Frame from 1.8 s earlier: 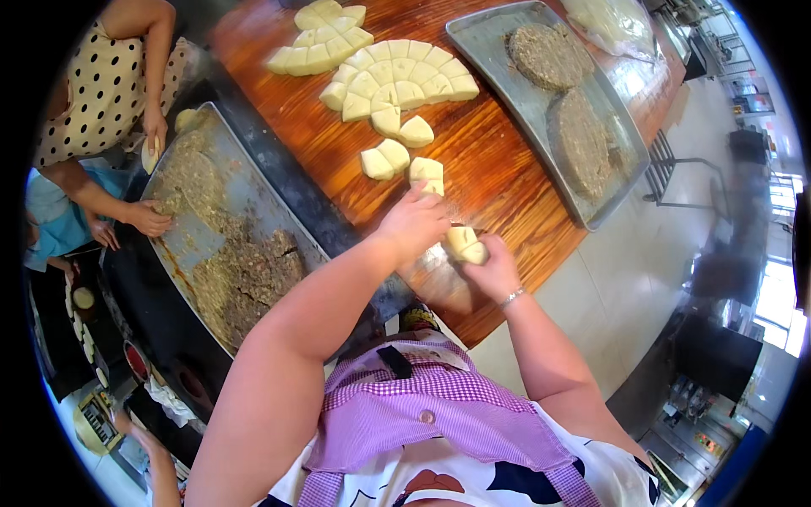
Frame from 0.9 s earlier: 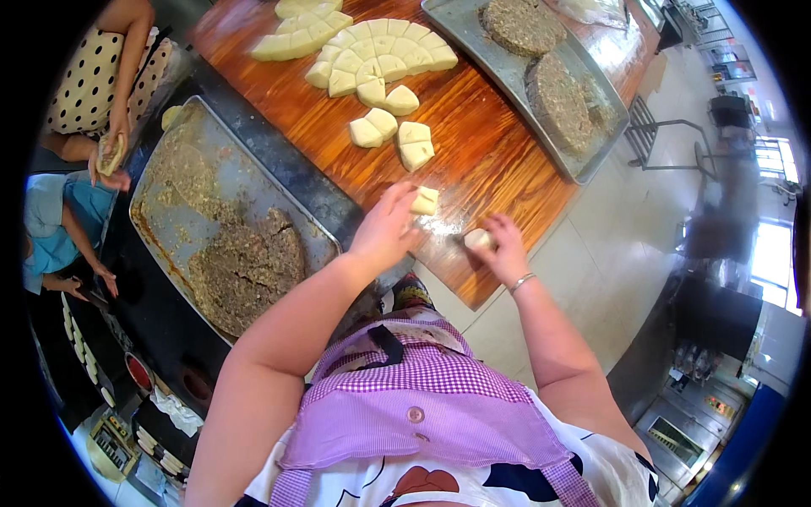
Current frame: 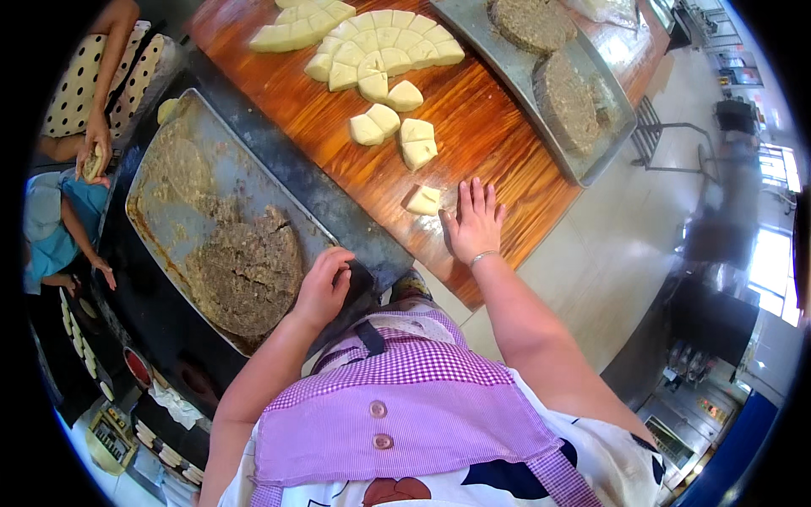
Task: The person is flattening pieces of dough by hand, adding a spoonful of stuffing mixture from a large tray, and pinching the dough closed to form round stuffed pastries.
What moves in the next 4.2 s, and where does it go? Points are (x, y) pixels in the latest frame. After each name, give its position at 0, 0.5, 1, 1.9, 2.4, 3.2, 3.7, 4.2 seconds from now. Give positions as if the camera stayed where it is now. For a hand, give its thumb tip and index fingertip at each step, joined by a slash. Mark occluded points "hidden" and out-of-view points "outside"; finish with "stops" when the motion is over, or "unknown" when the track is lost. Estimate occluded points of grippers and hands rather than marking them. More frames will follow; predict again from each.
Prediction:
pale dough piece: (468, 240) (457, 243) (477, 238) (432, 239) (251, 336) (257, 329) (236, 316) (253, 295)
lump of brown stuffing: hidden hidden hidden hidden (278, 217) (300, 206) (237, 304) (254, 295)
left hand: (345, 274)/(351, 258) (326, 292)/(330, 277) (324, 298)/(328, 281) (286, 299)/(294, 283) (220, 336)/(246, 308) (230, 330)/(242, 305) (208, 303)/(226, 276) (221, 302)/(239, 271)
right hand: (446, 213)/(465, 185) (457, 215)/(476, 187) (424, 239)/(445, 203) (427, 250)/(430, 239) (271, 221)/(276, 194) (287, 204)/(300, 184) (258, 319)/(211, 297) (253, 257)/(241, 269)

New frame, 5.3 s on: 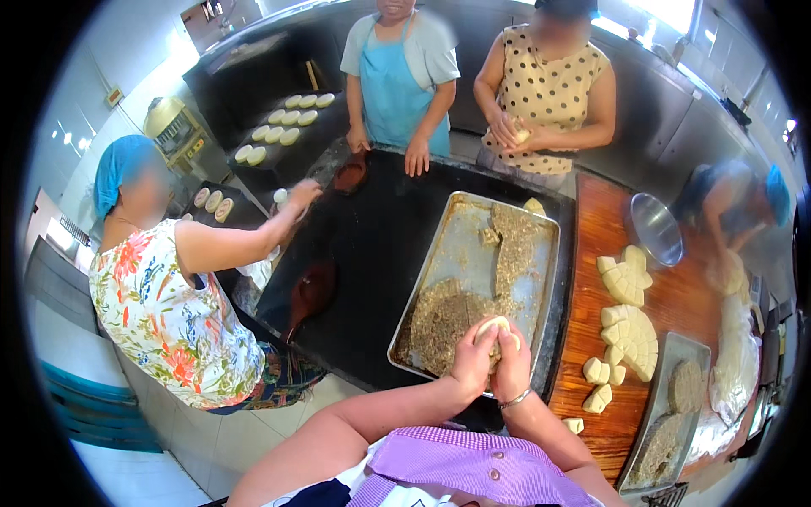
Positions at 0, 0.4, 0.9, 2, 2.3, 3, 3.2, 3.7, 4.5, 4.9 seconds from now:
pale dough piece: (497, 335) (492, 328) (505, 325) (520, 333) (547, 344) (543, 373) (543, 384) (546, 397) (531, 387) (494, 379)
lump of brown stuffing: hidden (496, 331) (512, 325) (527, 341) (538, 356) (562, 391) (569, 401) (566, 410) (548, 401) hidden
left hand: (494, 324)/(498, 315) (482, 312)/(498, 302) (502, 311)/(506, 298) (518, 321)/(534, 311) (554, 344)/(560, 333) (551, 420)/(569, 356) (564, 429)/(584, 382) (561, 435)/(594, 391) (560, 412)/(568, 361) (513, 395)/(519, 358)
right hand: (508, 329)/(502, 317) (521, 322)/(511, 307) (527, 317)/(521, 308) (545, 336)/(548, 324) (555, 354)/(565, 340) (576, 379)/(570, 366) (615, 390)/(590, 373) (589, 397)/(570, 379) (573, 364)/(536, 358) (531, 347)/(490, 344)

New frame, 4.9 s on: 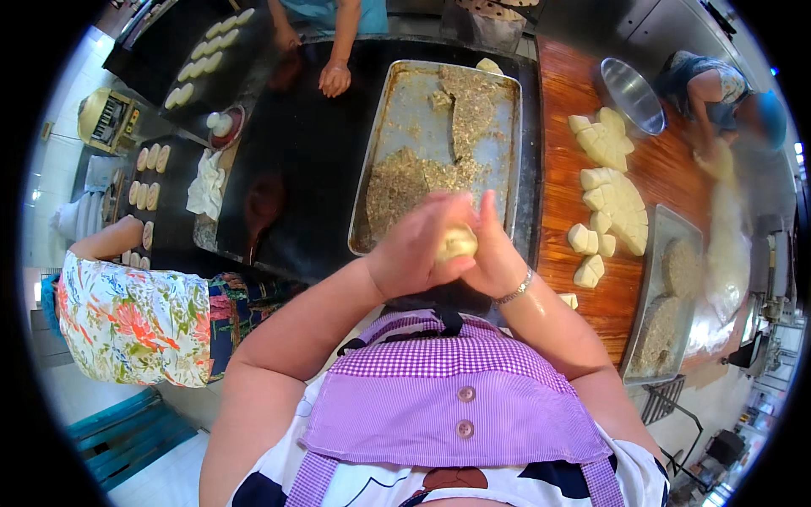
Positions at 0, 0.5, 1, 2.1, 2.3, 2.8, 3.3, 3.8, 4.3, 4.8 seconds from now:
pale dough piece: (456, 245) (438, 258) (407, 228) (306, 133) stops
pale dough piece: (568, 300) (568, 300) (568, 300) (556, 325) (558, 331) (547, 329) (562, 341) (550, 307) (409, 256) (403, 255)
left hand: (470, 256)/(467, 204) (407, 226)/(419, 208) (362, 186)/(377, 184) (444, 238)/(460, 230) (452, 254)/(469, 247) (449, 259)/(465, 257) (448, 264)/(463, 264) (451, 248)/(459, 249) (383, 214)/(430, 234) (371, 225)/(411, 230)
right hand: (484, 192)/(434, 197) (435, 177)/(390, 188) (406, 193)/(395, 198) (545, 322)/(566, 311) (559, 321)/(585, 311) (561, 304)/(581, 304) (547, 313)/(571, 307) (539, 314)/(548, 303) (489, 243)/(484, 211) (491, 259)/(487, 226)

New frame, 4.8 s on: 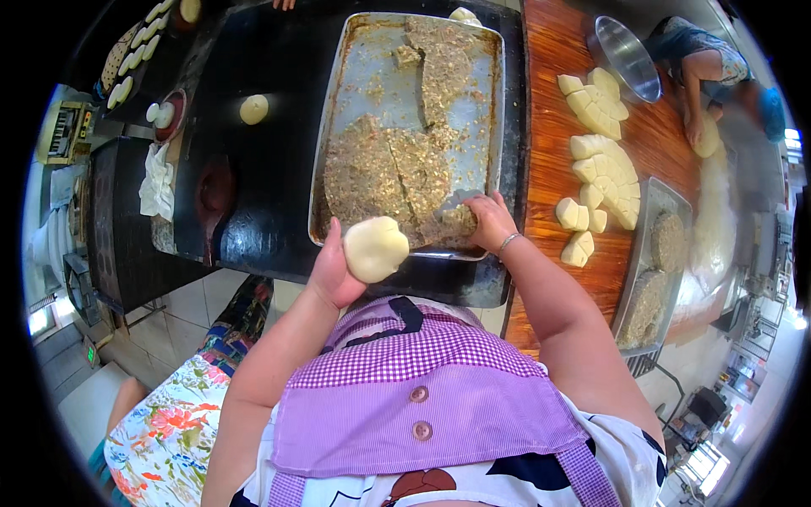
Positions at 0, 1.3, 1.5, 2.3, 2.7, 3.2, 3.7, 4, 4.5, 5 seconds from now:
pale dough piece: (375, 248) (401, 226) (401, 223) (408, 215) (376, 182) (362, 202) (398, 334) (412, 384) (400, 363) (501, 366)
lump of brown stuffing: (460, 221) (431, 211) (434, 216) (422, 192) (428, 152) (430, 177) (432, 205) (433, 223) hidden hidden
left hand: (335, 218)/(382, 218) (398, 179)/(422, 173) (409, 184)/(423, 181) (405, 168)/(411, 158) (383, 136)/(401, 120) (414, 155)/(414, 134) (395, 195)/(407, 166) (395, 212)/(404, 180) (422, 201)/(427, 177) (446, 185)/(464, 162)
right hand: (473, 233)/(467, 197) (462, 184)/(428, 175) (451, 189)/(433, 175) (443, 166)/(424, 156) (450, 135)/(426, 133) (430, 152)/(420, 133) (434, 186)/(424, 151) (451, 210)/(437, 183) (444, 204)/(435, 180) (460, 183)/(462, 159)

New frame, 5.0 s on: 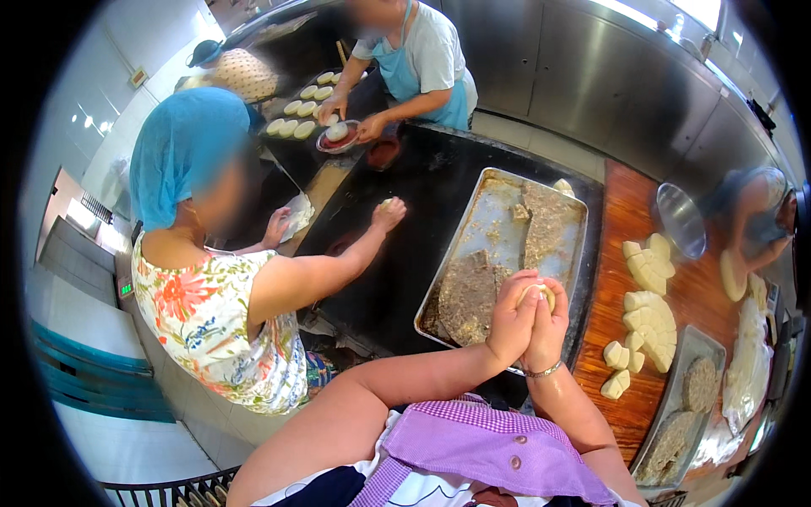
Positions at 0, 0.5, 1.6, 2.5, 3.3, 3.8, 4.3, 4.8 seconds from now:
pale dough piece: (539, 298) (551, 280) (541, 328) (511, 378) (487, 323) (486, 321) (430, 232) (421, 219)
left hand: (531, 290)/(541, 283) (556, 301)/(560, 262) (536, 356)/(558, 292) (517, 390)/(540, 356) (500, 333)/(500, 290) (488, 314)/(494, 286) (409, 212)/(425, 213) (442, 265)/(445, 249)
right hand: (537, 294)/(541, 283) (558, 277)/(554, 269) (538, 323)/(529, 297) (548, 333)/(504, 319) (507, 296)/(483, 292) (507, 285)/(492, 269) (564, 311)/(559, 299) (595, 385)/(631, 384)

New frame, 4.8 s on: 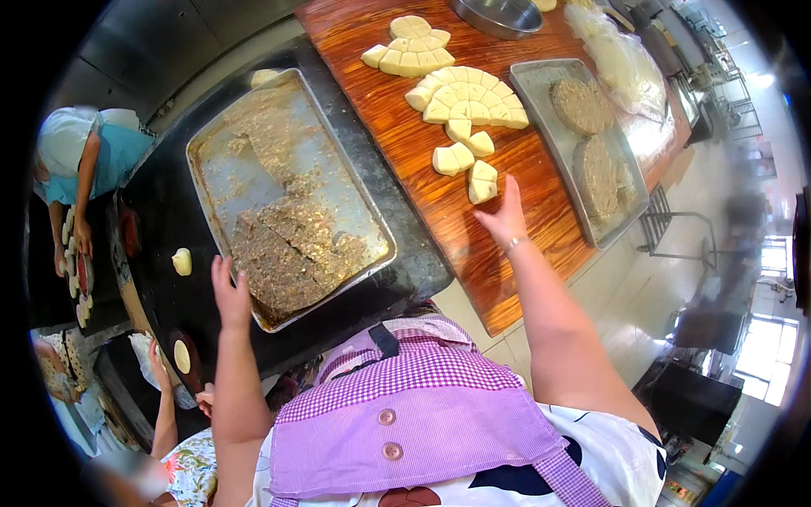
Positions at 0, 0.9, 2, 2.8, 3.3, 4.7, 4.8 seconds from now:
pale dough piece: (482, 191) (493, 239) (487, 235) (479, 245) (311, 308) (287, 287) (279, 285)
lump of brown stuffing: (348, 246) (348, 246) (348, 246) (348, 246) (348, 246) (312, 252) (311, 255)
left hand: (238, 274)/(225, 260) (335, 288)/(337, 272) (347, 305)/(350, 290) (345, 302)/(346, 288) (264, 291)/(316, 265) (277, 263)/(291, 245) (282, 263)/(293, 247)
right hand: (477, 210)/(512, 177) (476, 247)/(492, 220) (445, 260)/(453, 225) (486, 242)/(495, 235) (371, 261)/(362, 244) (311, 224)/(288, 245) (301, 237)/(285, 248)

